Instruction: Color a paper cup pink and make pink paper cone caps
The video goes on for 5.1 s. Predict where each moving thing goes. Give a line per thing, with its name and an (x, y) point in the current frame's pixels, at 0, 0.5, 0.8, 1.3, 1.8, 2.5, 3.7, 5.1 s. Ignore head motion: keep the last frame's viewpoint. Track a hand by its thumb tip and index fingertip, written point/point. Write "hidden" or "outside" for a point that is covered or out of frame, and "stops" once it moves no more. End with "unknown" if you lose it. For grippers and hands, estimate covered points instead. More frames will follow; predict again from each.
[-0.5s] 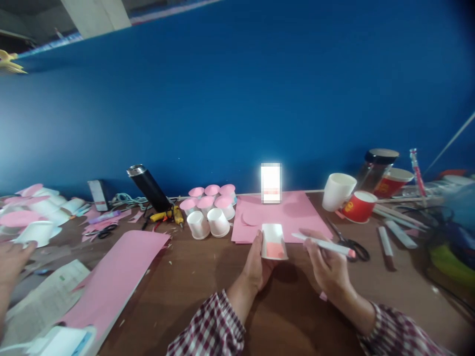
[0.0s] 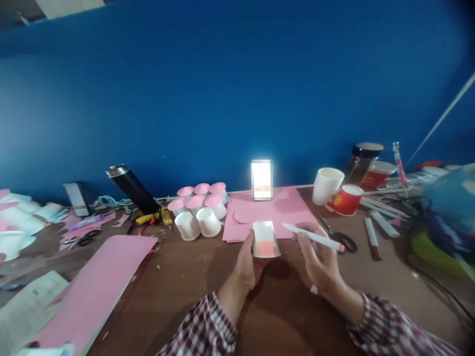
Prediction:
white marker with pink end: (315, 237) (314, 237) (313, 237) (312, 237) (307, 239) stops
right hand: (300, 231)/(296, 229) (298, 232)/(295, 228) (298, 231)/(294, 227) (300, 231)/(294, 230) (299, 234)/(293, 236) (296, 234)/(290, 234) stops

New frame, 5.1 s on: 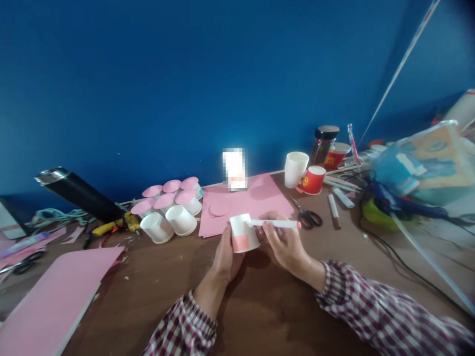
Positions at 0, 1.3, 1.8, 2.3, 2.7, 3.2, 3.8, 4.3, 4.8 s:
white paper cup with pink patch: (243, 232) (242, 233) (242, 233) (243, 233) (243, 232) (241, 233) (243, 232) (242, 230) (243, 222)

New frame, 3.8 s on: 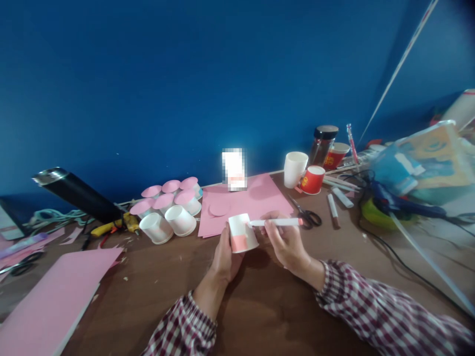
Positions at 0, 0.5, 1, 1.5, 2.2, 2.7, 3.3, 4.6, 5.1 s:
white paper cup with pink patch: (242, 232) (242, 230) (242, 222) (247, 218) (245, 218) (247, 219) stops
left hand: (232, 220)/(245, 220) (228, 219)/(246, 219) (235, 221)/(246, 218) (245, 226)/(249, 219) (249, 227)/(248, 219) unknown
right hand: (266, 220)/(261, 223) (269, 217)/(265, 219) (269, 218)/(264, 219) (269, 220)/(264, 221) (272, 216)/(268, 217) (267, 219)/(263, 218) stops

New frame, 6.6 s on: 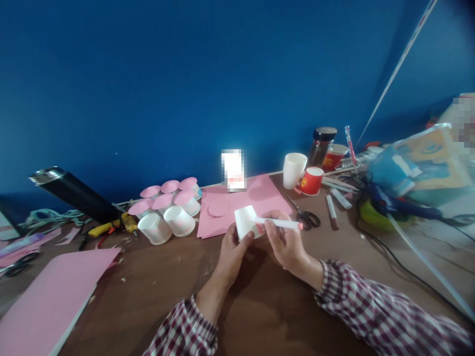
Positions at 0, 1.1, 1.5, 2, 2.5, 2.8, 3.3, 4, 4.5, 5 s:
white paper cup with pink patch: hidden (247, 223) (247, 222) (237, 217) (235, 216) (231, 220) (232, 219) (237, 214) stops
white marker with pink end: (280, 222) (278, 223) (282, 219) (277, 223) (269, 230) (269, 229) (267, 230) (264, 233) (266, 232) (267, 230)
right hand: (267, 221)/(263, 221) (266, 221)/(263, 221) (270, 216)/(267, 217) (268, 221)/(263, 213) (260, 227)/(256, 216) (259, 228)/(255, 217) (258, 229)/(252, 219) (255, 231)/(252, 220) (256, 230)/(255, 220) (258, 229)/(256, 218)

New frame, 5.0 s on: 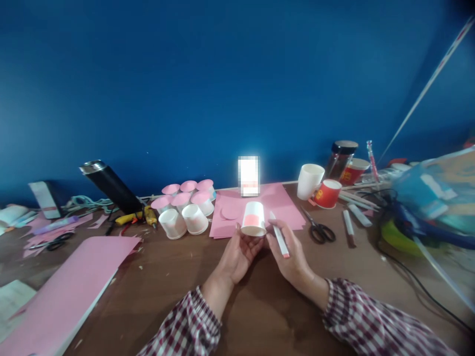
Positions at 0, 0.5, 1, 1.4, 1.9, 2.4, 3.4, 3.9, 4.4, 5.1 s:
white paper cup with pink patch: (254, 219) (255, 218) (250, 218) (249, 219) (250, 227) stops
white marker with pink end: (280, 237) (281, 235) (276, 240) (276, 242) (287, 247) (283, 249) (279, 249) (279, 250) (279, 249) (282, 246)
right hand: (270, 235)/(269, 224) (271, 233)/(271, 223) (268, 238)/(265, 230) (267, 240)/(264, 231) (273, 245)/(267, 238) (269, 250)/(263, 242) (265, 249)/(260, 243) (266, 249)/(260, 247) (266, 248)/(260, 246) (268, 246)/(263, 244)

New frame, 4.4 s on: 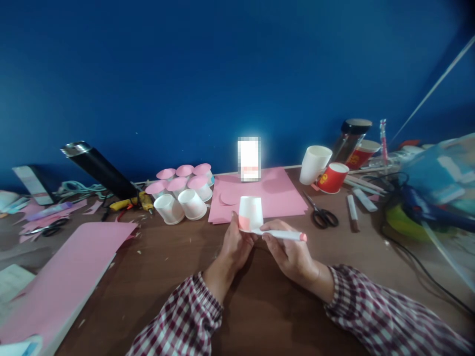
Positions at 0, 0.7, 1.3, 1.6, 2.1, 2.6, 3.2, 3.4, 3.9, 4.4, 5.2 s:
white marker with pink end: (281, 234) (284, 232) (283, 230) (285, 230) (285, 228) (288, 226) (286, 226) (287, 225) (287, 223) (290, 222) (299, 217)
left hand: (238, 208)/(252, 215) (240, 208)/(255, 216) (239, 209)/(251, 218) (241, 209)/(253, 217) (241, 209)/(253, 217) (244, 210)/(256, 216) (249, 213)/(254, 215) (248, 211)/(257, 216) (245, 210)/(253, 216) (251, 215)/(254, 217) (242, 211)/(257, 213)
right hand: (267, 234)/(261, 231) (270, 231)/(264, 229) (270, 230)/(265, 231) (271, 230)/(265, 230) (271, 228)/(266, 231) (273, 226)/(268, 229) (273, 226)/(268, 231) (275, 225)/(269, 228) (274, 224)/(271, 230) (276, 222)/(271, 227) (285, 211)/(283, 201)

